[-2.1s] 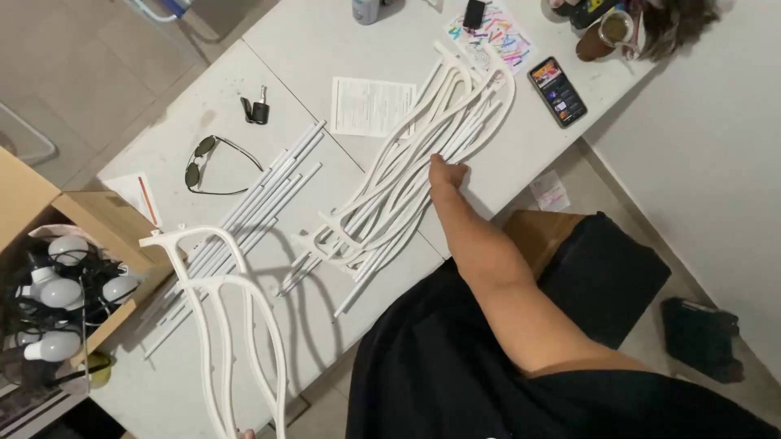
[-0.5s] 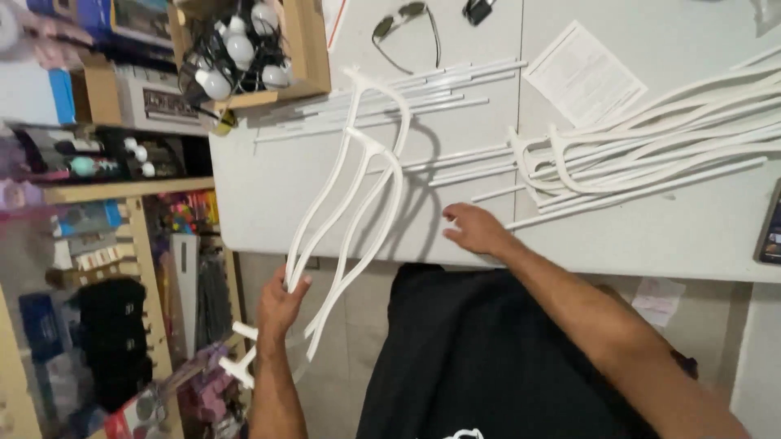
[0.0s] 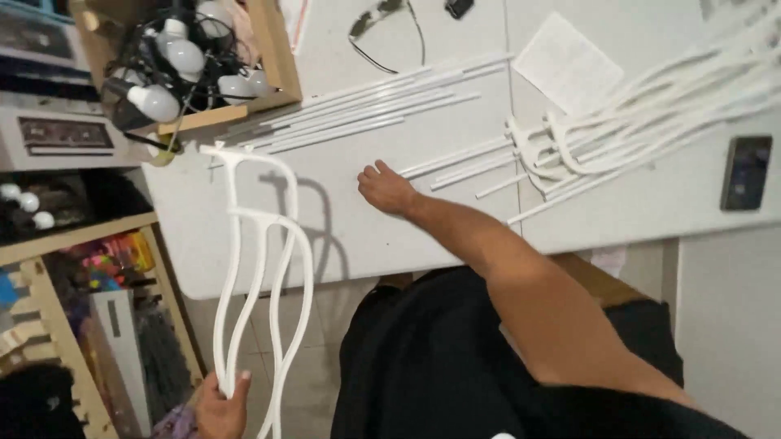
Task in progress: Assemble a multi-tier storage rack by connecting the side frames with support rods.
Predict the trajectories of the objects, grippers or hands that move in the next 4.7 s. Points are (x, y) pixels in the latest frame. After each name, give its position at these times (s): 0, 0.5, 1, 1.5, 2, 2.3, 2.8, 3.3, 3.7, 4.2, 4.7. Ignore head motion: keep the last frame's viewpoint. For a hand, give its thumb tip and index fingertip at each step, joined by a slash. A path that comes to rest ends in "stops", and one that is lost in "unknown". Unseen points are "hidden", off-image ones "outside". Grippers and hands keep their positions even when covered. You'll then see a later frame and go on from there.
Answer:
wavy white plastic side frame: (254, 280) (313, 233) (349, 233) (296, 219) (312, 222) (308, 219) stops
wavy white plastic side frame: (266, 327) (302, 283) (331, 261) (395, 290) (490, 302) (616, 217) (644, 129) (625, 131) (599, 171) stops
left hand: (244, 374)/(229, 372) (283, 314)/(264, 299) (301, 277)/(298, 271) (224, 266)/(233, 253) (257, 254)/(263, 243) (260, 254)/(261, 247) (285, 306)/(284, 301) (309, 344)/(308, 334) (318, 313)/(317, 302) (294, 193)/(292, 176) (288, 166)/(296, 148)
right hand: (371, 188)/(369, 189) (441, 196)/(425, 186) (411, 242)/(412, 240) (471, 308)/(464, 313) (632, 417)/(613, 414) (681, 437)/(675, 375) (621, 232)/(608, 216) (573, 220)/(586, 195) (429, 291)/(420, 262) (421, 316)/(425, 287) (422, 358)/(434, 336)

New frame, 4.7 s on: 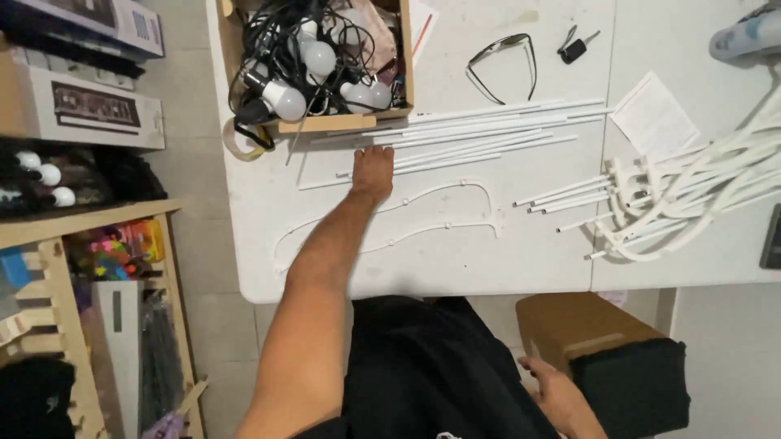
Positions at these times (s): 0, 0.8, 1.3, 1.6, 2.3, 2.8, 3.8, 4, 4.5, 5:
white support rod: (427, 165) (510, 210) (690, 268) (460, 156) (438, 172) (433, 196) (441, 215) (445, 205) (445, 187) (385, 311)
white support rod: hidden (508, 220) (403, 254) (356, 269) (317, 230) (304, 234) (323, 241) (326, 242) (322, 244) (219, 286)
white support rod: hidden (508, 218) (407, 246) (354, 257) (319, 208) (310, 211) (324, 227) (327, 228) (322, 228) (195, 263)
white support rod: (409, 171) (501, 220) (390, 254) (336, 266) (306, 196) (296, 198) (311, 216) (314, 218) (307, 220) (190, 255)
left hand: (377, 174)/(386, 157) (418, 269)/(422, 256) (418, 366)/(419, 356) (375, 348)/(375, 337) (302, 289)/(303, 282) (287, 298)/(287, 286) (315, 312)/(315, 301) (322, 315)/(321, 307) (318, 325)/(320, 319) (247, 348)/(250, 341)
right hand: (516, 382)/(519, 359) (542, 348)/(540, 321) (648, 308)/(613, 310) (489, 243)/(490, 237) (440, 240)/(431, 242) (426, 271)/(419, 276) (450, 266)/(443, 273) (460, 268)/(453, 273) (464, 265)/(456, 272) (331, 341)/(334, 342)

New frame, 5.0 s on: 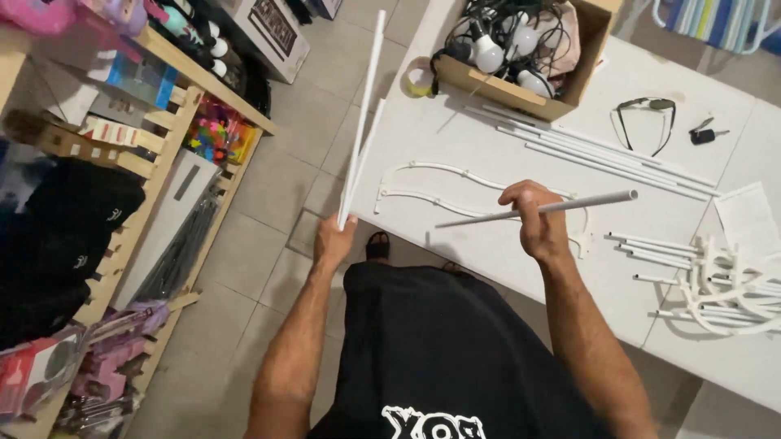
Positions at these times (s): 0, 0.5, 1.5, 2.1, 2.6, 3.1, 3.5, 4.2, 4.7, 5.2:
white support rod: (537, 210) (461, 187) (457, 149) (442, 145) (435, 130) (429, 120) stops
white support rod: (364, 159) (392, 136) (397, 117) (402, 126) (401, 129) (390, 127) (330, 165) (282, 145) (515, 234) outside
white support rod: (361, 128) (391, 110) (398, 104) (401, 117) (403, 114) (396, 107) (329, 121) (215, 58) (424, 112) (281, 190)
white support rod: (362, 119) (387, 108) (394, 103) (397, 116) (398, 113) (392, 106) (335, 108) (208, 40) (379, 91) (262, 175)
left hand: (355, 221)/(353, 221) (373, 190)/(371, 190) (375, 175)/(372, 175) (381, 179)/(376, 178) (381, 183)/(375, 182) (380, 178)/(370, 180) (342, 196)/(333, 200) (318, 219)/(318, 217) (393, 299)/(409, 280) (288, 294)/(294, 290)
right hand: (518, 187)/(498, 205) (417, 153)/(412, 171) (396, 111)/(394, 142) (452, 99)/(445, 142) (404, 96)/(427, 125) (330, 119)/(365, 137) (182, 219)/(233, 195) (334, 255)/(346, 242) (461, 365)/(453, 359) outside

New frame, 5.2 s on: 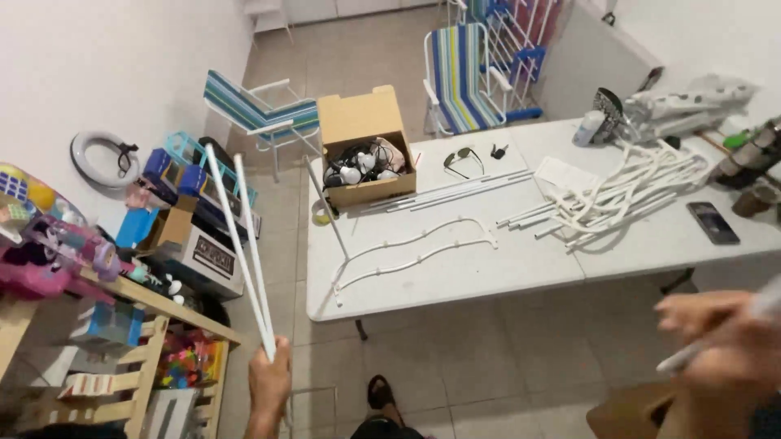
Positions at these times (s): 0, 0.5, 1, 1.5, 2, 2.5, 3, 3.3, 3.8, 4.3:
white support rod: (732, 327) (519, 196) (393, 339) outside (389, 348) (428, 348) (562, 308) (527, 372) (525, 292) (382, 261)
white support rod: (254, 256) (110, 315) (235, 338) (297, 365) (324, 378) (329, 329) (298, 269) (388, 298) (319, 252) (262, 277)
white support rod: (239, 250) (69, 343) (228, 326) (295, 358) (322, 367) (326, 327) (295, 269) (388, 298) (312, 252) (252, 271)
left hand: (286, 334)/(291, 339) (244, 384)/(250, 378) (240, 413)/(250, 416) outside outside (287, 428)/(288, 422) (311, 357)/(314, 359) (363, 382)/(362, 389) (322, 356)/(328, 361) (263, 350)/(270, 352)
right hand: (718, 310)/(680, 315) (540, 274)/(533, 285) (408, 402)/(404, 422) outside/(447, 432) outside (403, 391)/(402, 423) (501, 269)/(495, 298) (500, 334)/(497, 365) (458, 297)/(457, 317) (369, 269)/(372, 287)

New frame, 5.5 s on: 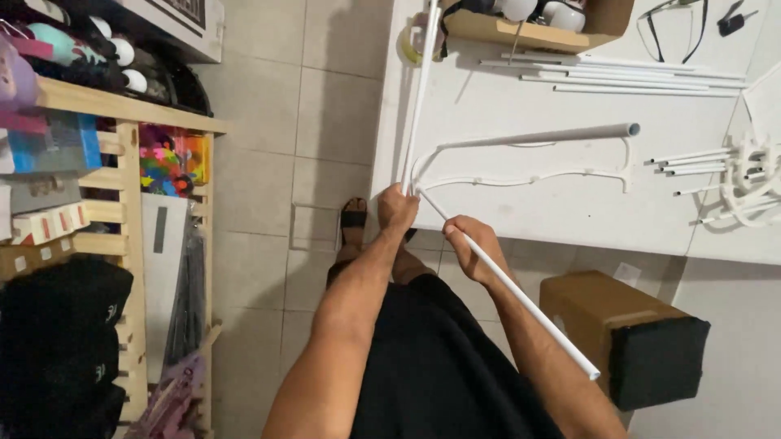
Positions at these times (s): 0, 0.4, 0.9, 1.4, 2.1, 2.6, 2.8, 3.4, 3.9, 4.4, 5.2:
white support rod: (506, 280) (492, 220) (486, 216) (475, 221) stops
white support rod: (419, 104) (409, 96) (410, 86) (377, 133) outside (772, 360) (695, 265) (633, 199) (639, 180) (640, 174) (619, 135)
white support rod: (420, 98) (425, 101) (429, 89) (361, 88) (560, 272) (448, 172) (441, 170) (434, 169) (430, 177) stops
left hand: (412, 200)/(409, 199) (413, 190)/(405, 192) (411, 188)/(405, 191) (374, 217)/(359, 230) (521, 333)/(487, 316) (445, 249)/(436, 250) (430, 239)/(423, 241) (404, 220)/(396, 224) (412, 205)/(402, 205) stops
right hand: (447, 224)/(441, 236) (436, 189)/(438, 211) (432, 187)/(434, 208) (482, 291)/(479, 280) (652, 338)/(598, 313) (643, 250)/(617, 271) (589, 196)/(580, 219) (552, 162)/(554, 186) (553, 150)/(559, 172) (548, 146)/(559, 173) (534, 132)/(545, 135)

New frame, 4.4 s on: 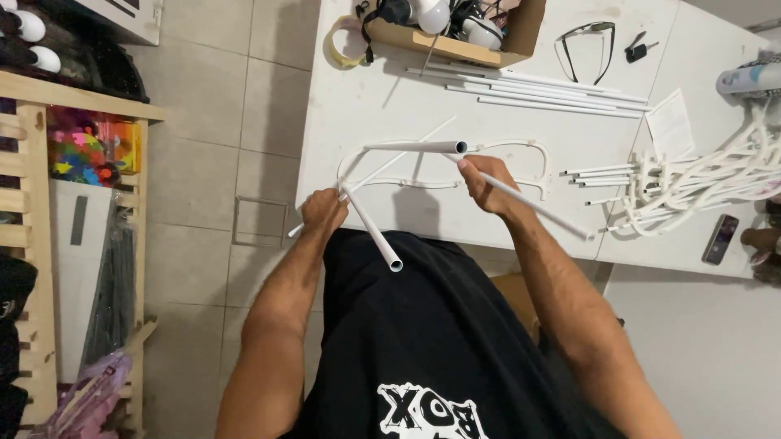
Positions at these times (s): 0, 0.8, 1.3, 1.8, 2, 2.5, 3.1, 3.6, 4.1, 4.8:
white support rod: (512, 193) (506, 154) (516, 129) stops
white support rod: (373, 176) (372, 175) (494, 262) (485, 264) (485, 257) (475, 258) (479, 203) (464, 207) (441, 196) (441, 196)
bunch of white support rods: (543, 93) (543, 93) (543, 93) (543, 93) (543, 93) (543, 93) (543, 93) (543, 93) (543, 93) (552, 111)
left hand: (344, 204)/(338, 202) (345, 205)/(338, 205) (398, 239)/(395, 236) (400, 212)/(409, 189) (398, 207)/(407, 187) (397, 205)/(408, 187) (397, 205)/(408, 187) (396, 204)/(406, 186) (400, 214)/(393, 199) (411, 308)/(401, 308)
right hand: (460, 158)/(469, 184) (452, 143)/(464, 147) (439, 244)/(419, 252) (448, 232)/(459, 254) (447, 228)/(458, 249) (438, 230)/(446, 245) (438, 189)/(451, 208) (435, 212)/(437, 191) (525, 217)/(520, 205) (549, 114)/(544, 104)

